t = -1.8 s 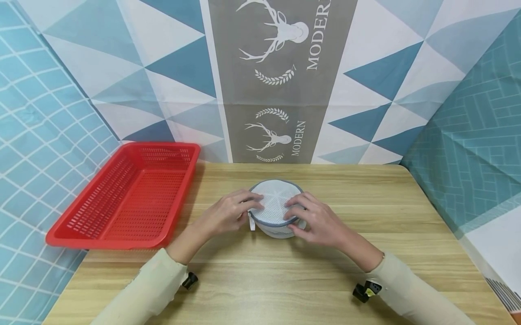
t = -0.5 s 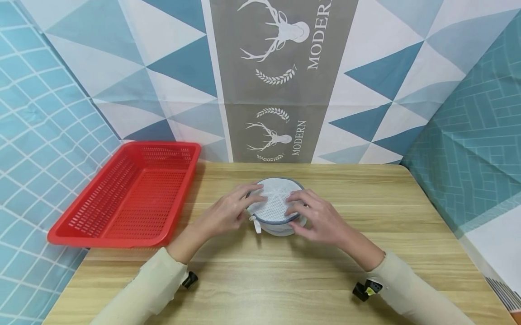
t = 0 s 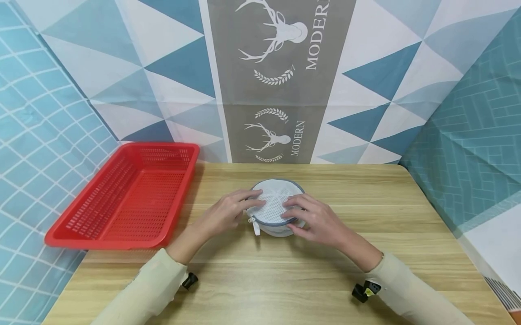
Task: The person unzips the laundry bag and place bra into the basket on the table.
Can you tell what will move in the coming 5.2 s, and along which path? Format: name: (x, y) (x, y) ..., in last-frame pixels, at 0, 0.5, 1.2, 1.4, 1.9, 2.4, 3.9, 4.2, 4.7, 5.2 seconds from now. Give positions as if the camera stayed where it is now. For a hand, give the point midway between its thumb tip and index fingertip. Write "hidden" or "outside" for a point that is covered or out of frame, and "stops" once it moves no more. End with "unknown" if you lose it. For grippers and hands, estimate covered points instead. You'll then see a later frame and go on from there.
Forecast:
left hand: (247, 207) (247, 209) (250, 213) (248, 213) (251, 213) (250, 220) (252, 217) (253, 219) (254, 223) (256, 225)

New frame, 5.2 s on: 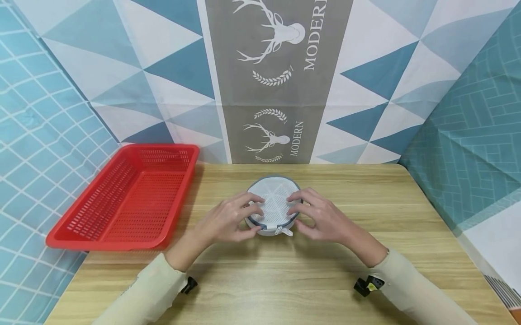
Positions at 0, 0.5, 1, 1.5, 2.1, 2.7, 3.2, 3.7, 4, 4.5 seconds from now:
right hand: (289, 219) (283, 228) (280, 231) (276, 234) (275, 231) (281, 232) (284, 229) stops

